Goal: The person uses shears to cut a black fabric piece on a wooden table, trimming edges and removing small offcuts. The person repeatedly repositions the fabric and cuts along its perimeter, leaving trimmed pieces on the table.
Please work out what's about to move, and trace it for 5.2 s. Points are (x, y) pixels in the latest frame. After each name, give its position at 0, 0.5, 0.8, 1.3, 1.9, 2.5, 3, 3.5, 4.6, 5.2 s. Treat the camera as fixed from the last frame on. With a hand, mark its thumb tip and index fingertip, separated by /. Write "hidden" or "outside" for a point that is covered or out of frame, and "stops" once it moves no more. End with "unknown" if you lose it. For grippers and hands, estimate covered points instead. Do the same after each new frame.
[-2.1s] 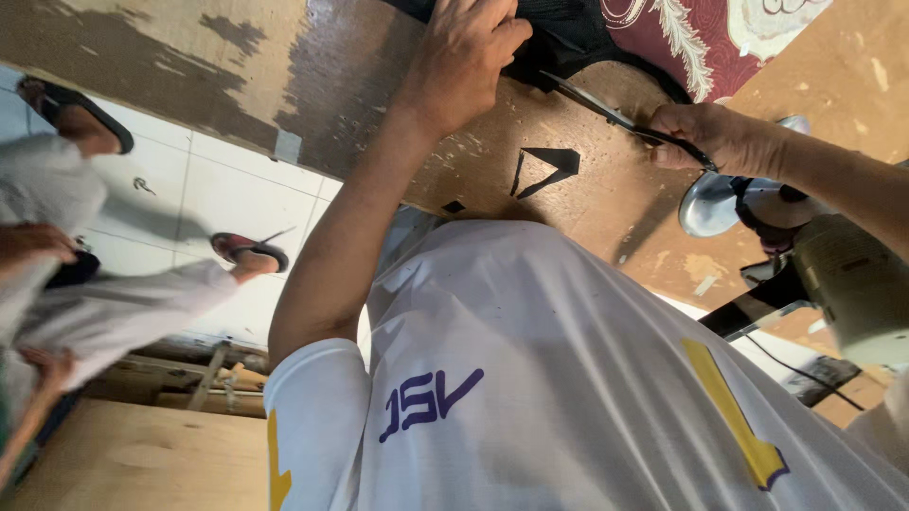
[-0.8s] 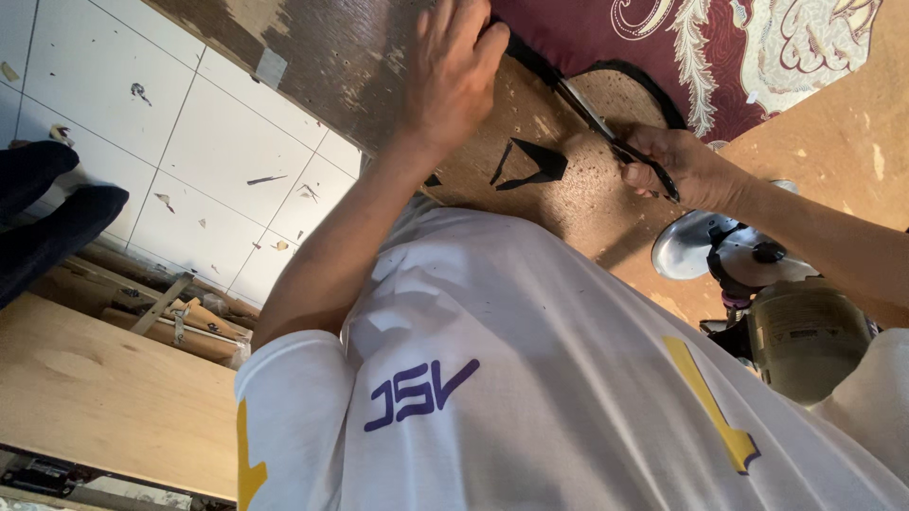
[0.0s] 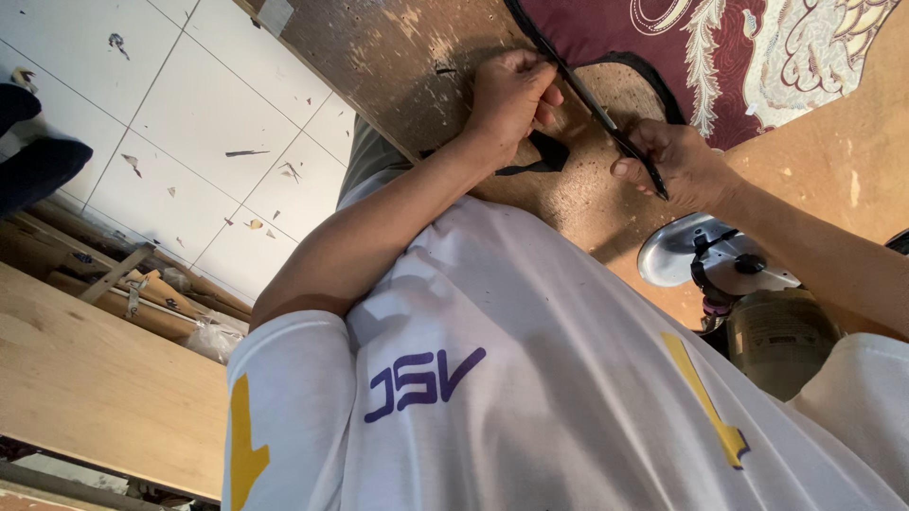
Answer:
black-handled shears: (608, 125) (612, 123) (610, 126) (604, 114) (603, 105) (598, 86) (600, 80) (629, 103) (682, 179) (628, 141)
left hand: (552, 66)/(555, 77) (560, 62)/(565, 73) (561, 64)/(563, 77) (563, 69)/(567, 78) (571, 71)/(573, 82) (575, 71)/(578, 82) (579, 72)/(582, 82) (484, 105)/(476, 91) outside outside
right hand: (612, 170)/(627, 168) (615, 166)/(635, 167) (613, 165)/(630, 171) (612, 150)/(626, 161) (612, 136)/(623, 146) (606, 125)/(619, 134) (609, 116)/(622, 126) (634, 156)/(658, 143) (667, 231)/(691, 225) (613, 187)/(643, 178)

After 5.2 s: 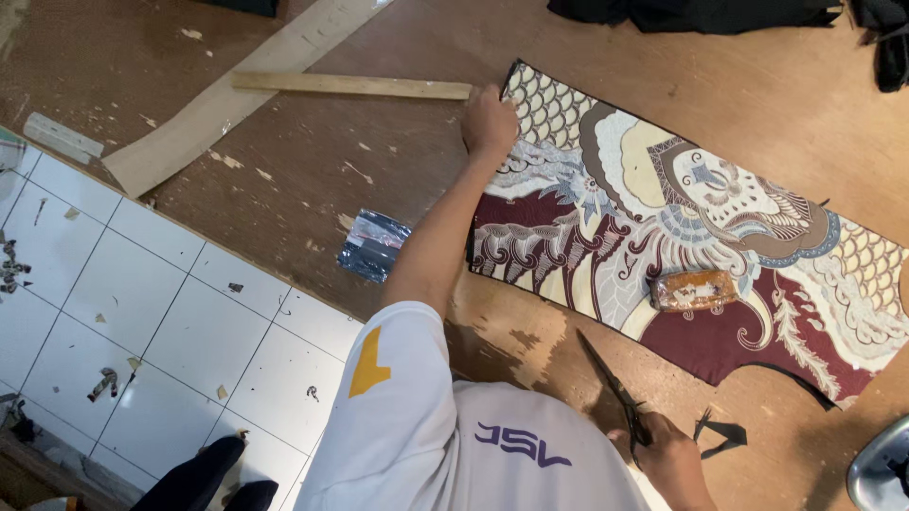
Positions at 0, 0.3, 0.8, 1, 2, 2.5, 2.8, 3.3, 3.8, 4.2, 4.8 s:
black-handled shears: (622, 397) (605, 384) (601, 371) (597, 372) (662, 407) stops
maroon patterned batik panel: (682, 234) (682, 234) (682, 234) (682, 234) (682, 234) (682, 234) (682, 234) (682, 234) (724, 271) (719, 264) (684, 262)
stack of black fabric pieces: (802, 383) (802, 383) (802, 383) (802, 383) (802, 383) (802, 383) (802, 383) outside outside outside outside
electric rotary fabric cutter: (883, 476) (883, 476) (883, 476) (883, 476) (883, 476) outside outside outside stops
flat wooden stick: (352, 87) (352, 87) (364, 89) outside stops
left hand: (512, 100)/(498, 98) (512, 93)/(502, 100) (511, 108)/(504, 96) (535, 135)/(537, 90) (749, 375)/(773, 365) (783, 428)/(816, 417) (779, 431)/(811, 419) (800, 423)/(837, 416) (836, 440)/(883, 436) (829, 446)/(870, 443) outside
right hand: (621, 435)/(644, 426) (606, 416)/(625, 404) (611, 416)/(618, 393) (610, 417)/(617, 388) outside outside unknown

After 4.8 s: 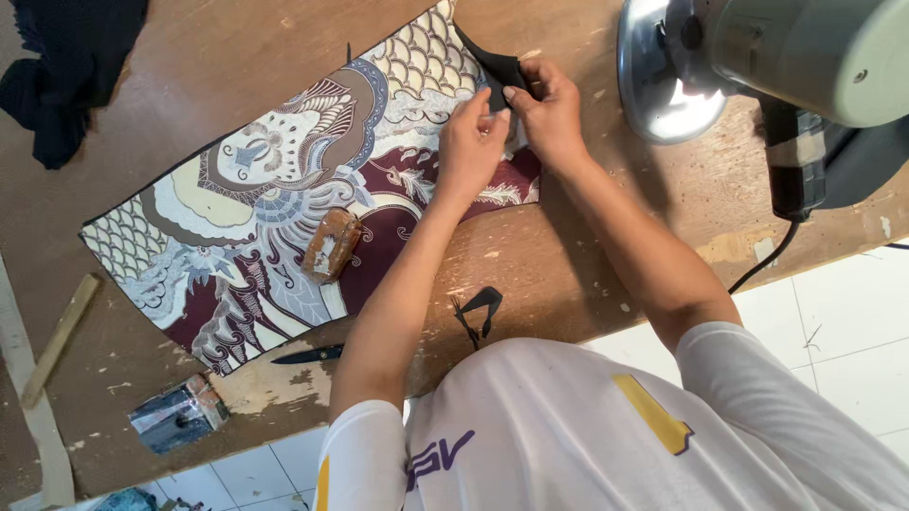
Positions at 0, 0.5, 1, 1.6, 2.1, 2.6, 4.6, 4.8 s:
maroon patterned batik panel: (320, 199) (313, 197) (311, 205) (307, 213) (303, 219) (312, 215) hidden hidden
stack of black fabric pieces: (497, 74) (491, 77) (498, 98) (499, 107) (501, 121) (515, 128) (480, 153) (482, 157)
left hand: (507, 117)/(487, 90) (502, 86)/(473, 61) (497, 90)/(491, 72) (494, 92)/(487, 81) (483, 97)/(478, 81) (488, 99)/(476, 55) unknown
right hand: (509, 91)/(514, 72) (508, 96)/(518, 54) (505, 95)/(514, 59) (505, 90)/(514, 62) (504, 88)/(509, 59) (542, 72)/(546, 43) (526, 208)/(517, 194) (529, 207)/(521, 197)

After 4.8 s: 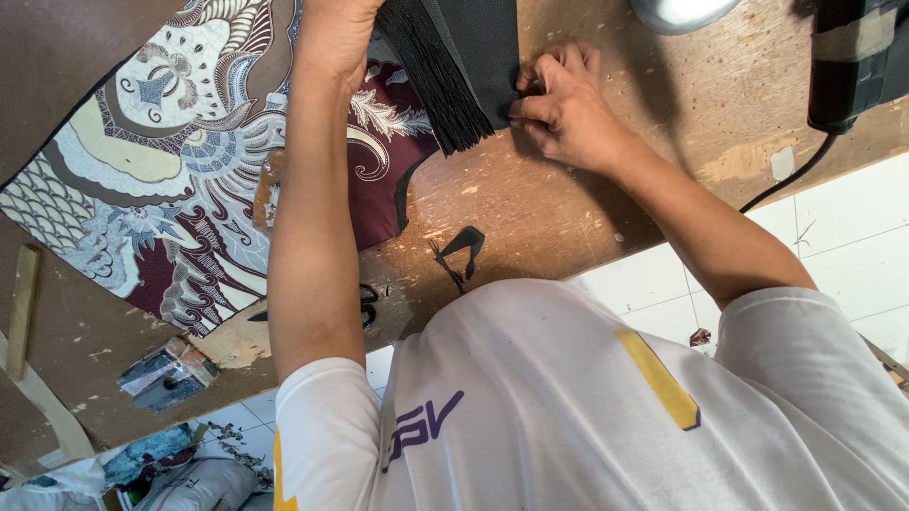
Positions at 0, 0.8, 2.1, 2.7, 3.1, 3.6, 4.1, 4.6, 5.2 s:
maroon patterned batik panel: hidden (195, 161) (242, 133) (241, 132) (237, 132) (209, 160) (209, 167) (226, 144) (226, 144)
stack of black fabric pieces: (457, 68) (449, 64) outside (471, 20) (466, 20) (423, 11) (409, 22) (385, 4) outside
right hand: (523, 132)/(513, 119) (521, 132)/(528, 121) outside outside outside (489, 2)/outside (496, 11)/outside outside (469, 6)/outside

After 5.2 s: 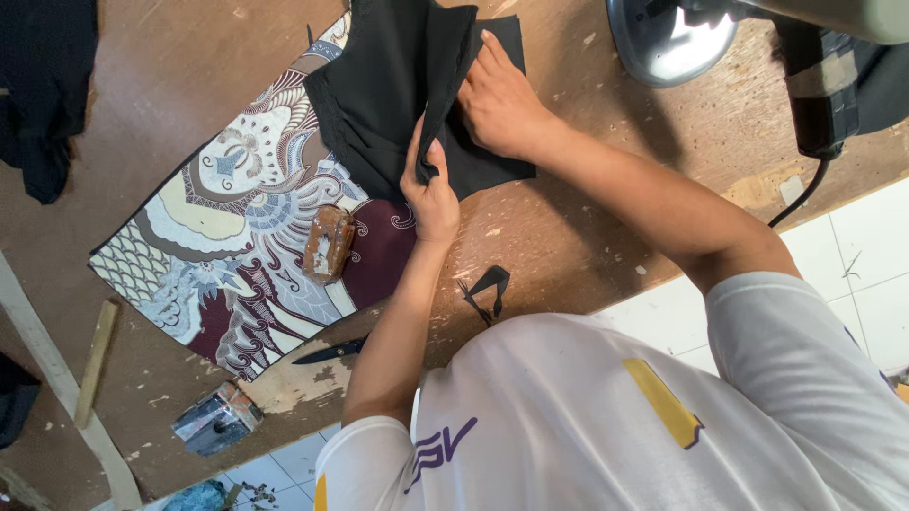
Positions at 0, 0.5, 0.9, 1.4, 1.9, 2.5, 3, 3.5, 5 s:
stack of black fabric pieces: (412, 99) (403, 91) (393, 93) (463, 95) (461, 83) (471, 85) (481, 96) (463, 82) (487, 72)
left hand: (436, 140)/(432, 108) (450, 144)/(447, 109) (462, 143)/(452, 108) (534, 178)/(526, 121) (540, 171)/(530, 117) (546, 176)/(539, 123) (564, 185)/(563, 126) (565, 170)/(556, 115) (585, 153)/(587, 99)
right hand: (462, 102)/(445, 61) (438, 105)/(421, 48) (435, 112)/(411, 36) (505, 67)/(492, 10) (516, 59)/outside (528, 55)/outside (580, 35)/(553, 9) (575, 32)/(572, 15) (586, 9)/outside

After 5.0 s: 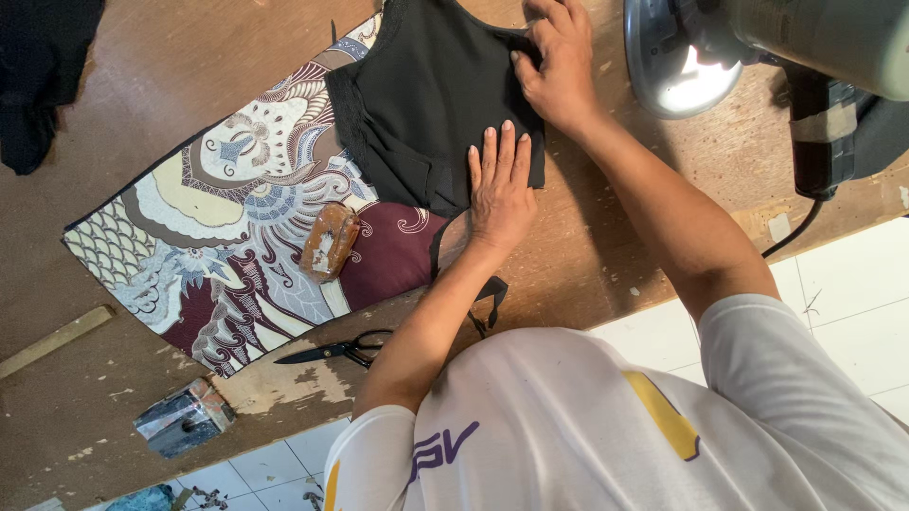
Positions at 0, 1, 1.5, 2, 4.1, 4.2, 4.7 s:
stack of black fabric pieces: (433, 106) (444, 133) (454, 128) (442, 126) (304, 214) stops
left hand: (524, 182)/(524, 134) (517, 179)/(521, 157) (512, 174)/(509, 150) (532, 175)/(530, 162) unknown
right hand: (520, 56)/(529, 44) (580, 138)/(571, 124) (538, 103)/(541, 64) (549, 86)/(547, 47) (483, 289)/(487, 276) (445, 310)/(432, 295) (450, 356)/(436, 332)

